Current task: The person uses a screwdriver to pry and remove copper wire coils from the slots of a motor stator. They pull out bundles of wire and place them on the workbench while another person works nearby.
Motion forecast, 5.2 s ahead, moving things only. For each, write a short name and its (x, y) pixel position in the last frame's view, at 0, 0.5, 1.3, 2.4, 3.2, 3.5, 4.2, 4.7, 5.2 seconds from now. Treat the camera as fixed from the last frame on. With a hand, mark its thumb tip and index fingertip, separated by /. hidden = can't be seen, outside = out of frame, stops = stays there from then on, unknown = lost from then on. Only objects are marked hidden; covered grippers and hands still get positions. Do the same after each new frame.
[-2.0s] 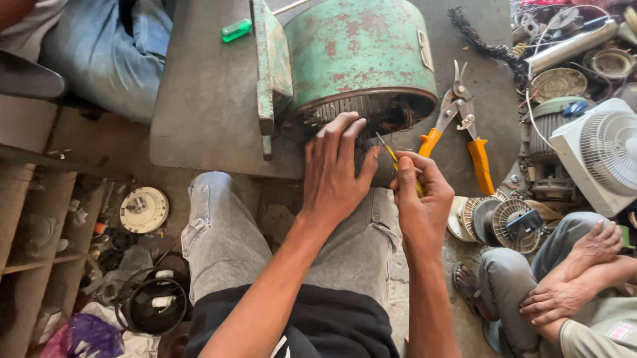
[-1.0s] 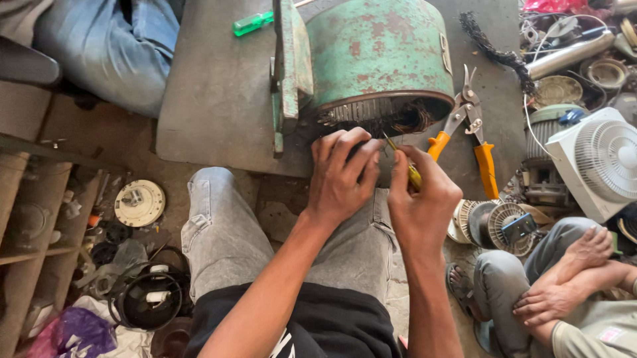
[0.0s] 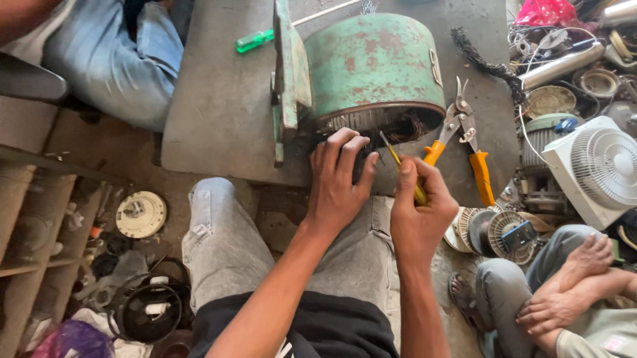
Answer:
small yellow-handled screwdriver: (402, 167) (399, 165) (398, 166) (429, 233) (413, 238) (416, 244) (410, 175) (394, 177) (390, 179)
left hand: (374, 157)/(364, 137) (373, 160)/(369, 139) (370, 161)/(366, 138) (392, 140)/(387, 147) (376, 111)/(372, 114) (379, 111)/(360, 93) (373, 153)/(365, 120) (376, 166)/(361, 130) (365, 161)/(361, 131)
right hand: (407, 161)/(403, 158) (402, 157)/(395, 156) (403, 158)/(400, 159) (437, 232)/(429, 221) (418, 237)/(414, 225) (422, 242)/(416, 231) (403, 169)/(411, 159) (389, 172)/(398, 160) (383, 173)/(392, 163)

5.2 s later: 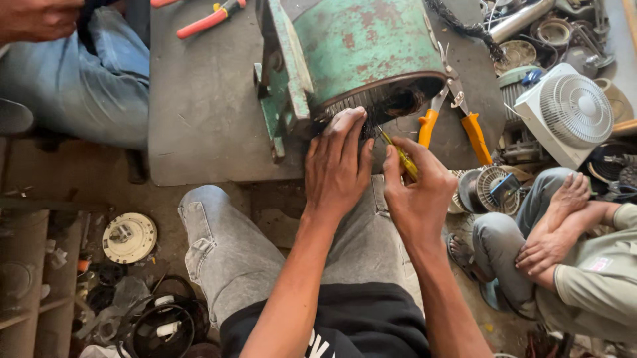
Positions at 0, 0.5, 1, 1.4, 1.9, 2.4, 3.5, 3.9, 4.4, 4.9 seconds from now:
small yellow-handled screwdriver: (399, 155) (394, 154) (393, 152) (392, 156) (395, 155) (395, 157) (382, 132) (398, 229) (439, 211) (439, 218)
left hand: (369, 141)/(361, 112) (367, 143)/(359, 113) (365, 143)/(359, 114) (357, 145)/(360, 116) (356, 146)/(361, 117) (357, 147)/(363, 117) (365, 144)/(366, 118) (379, 125)/(376, 102) (399, 93)/(381, 96) (376, 88)/(377, 77)
right hand: (392, 150)/(398, 139) (387, 149)/(393, 139) (386, 148)/(391, 136) (385, 148)/(389, 137) (387, 150)/(394, 138) (387, 150)/(394, 139) (388, 136)/(377, 122) (395, 228)/(392, 215) (442, 214)/(439, 199) (439, 219)/(436, 204)

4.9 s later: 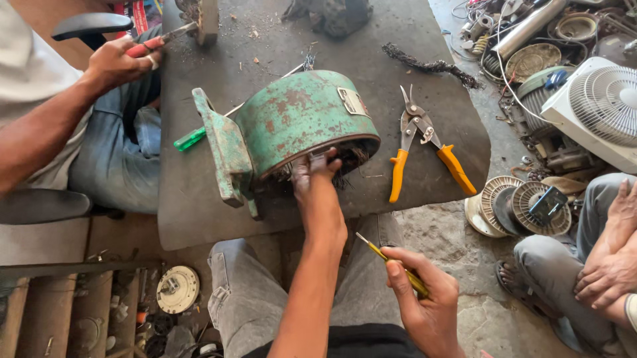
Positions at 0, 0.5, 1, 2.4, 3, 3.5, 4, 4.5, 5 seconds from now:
small yellow-handled screwdriver: (392, 265) (394, 263) (380, 240) (357, 188) (275, 238) (377, 271) (375, 264) (387, 265) (384, 237)
left hand: (318, 152)/(320, 141) (314, 130)/(305, 121) (337, 134)/(330, 123) (332, 189)/(312, 161) (330, 187)/(311, 159) (333, 169)/(325, 171) (316, 163)/(318, 160) (321, 150)/(318, 138) (329, 132)/(319, 120)
right hand: (390, 266)/(389, 251) (391, 263)/(389, 249) (375, 242)/(376, 227) (364, 187)/(357, 184) (288, 246)/(286, 231) (379, 272)/(376, 260) (379, 266)/(376, 252) (392, 267)/(388, 252) (379, 236)/(376, 224)

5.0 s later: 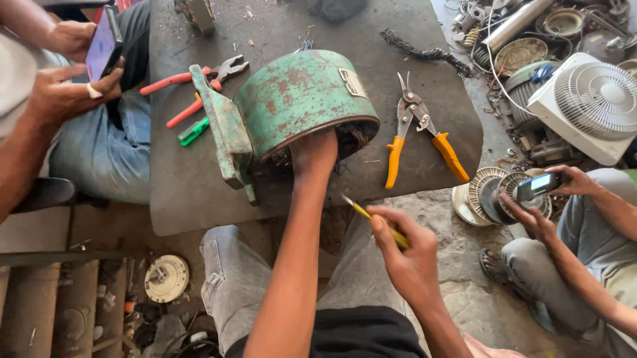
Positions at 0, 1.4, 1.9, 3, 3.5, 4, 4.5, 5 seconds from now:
small yellow-handled screwdriver: (378, 222) (350, 186) (351, 183) (345, 188) (344, 196) (349, 189) (347, 188) (350, 183)
left hand: (324, 119)/(314, 108) (327, 173)/(315, 144) (323, 172)/(312, 144) (325, 172)/(311, 147) (326, 174)/(310, 145) (328, 180)/(314, 152) (325, 187)/(314, 162) (327, 185)/(318, 160)
right hand: (374, 221)/(371, 210) (347, 183)/(346, 178) (351, 178)/(346, 173) (344, 184)/(344, 183) (341, 198)/(342, 187) (343, 188)/(346, 170) (340, 185)/(344, 169) (343, 180)/(347, 165)

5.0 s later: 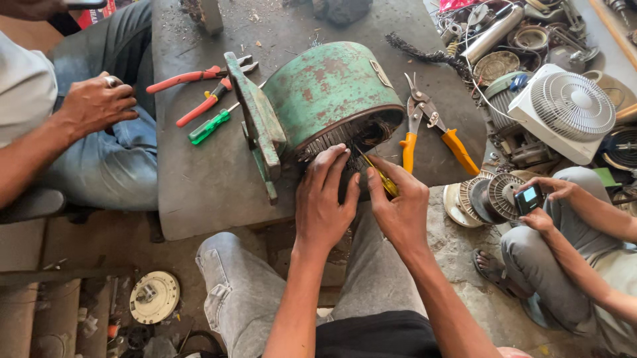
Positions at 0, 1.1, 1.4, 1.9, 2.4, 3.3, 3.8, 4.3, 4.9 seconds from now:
small yellow-handled screwdriver: (378, 173) (373, 166) (383, 176) (383, 172) (386, 175) (370, 158) (367, 156) (384, 174) (366, 163)
left hand: (355, 176)/(346, 151) (357, 171)/(344, 144) (358, 173)/(358, 150) (360, 174)/(355, 150) (360, 173)/(357, 151) (368, 171)/(340, 138) (370, 174)/(361, 149) (285, 51)/(281, 24) (319, 56)/(310, 47)

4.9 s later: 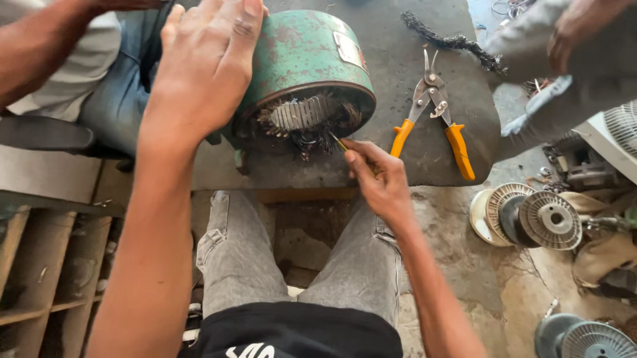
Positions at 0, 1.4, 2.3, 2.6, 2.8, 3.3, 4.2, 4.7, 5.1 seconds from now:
small yellow-handled screwdriver: (344, 149) (326, 157) (317, 145) (353, 180) (367, 176) (378, 188) (376, 168) (363, 170) (360, 172)
left hand: (246, 14)/(258, 8) (259, 43)/(250, 16) (259, 45)/(242, 22) (262, 47)/(245, 22) (262, 47)/(249, 24) (241, 94)/(222, 65) (354, 170)/(341, 132) (330, 162)/(328, 133) (326, 164)/(326, 133)
right hand: (348, 156)/(345, 144) (316, 149)/(320, 123) (315, 129)/(314, 115) (344, 160)/(343, 149) (357, 160)/(360, 157) (362, 176)/(381, 173) (364, 160)/(370, 148) (354, 159)/(359, 151) (354, 161)/(359, 151)

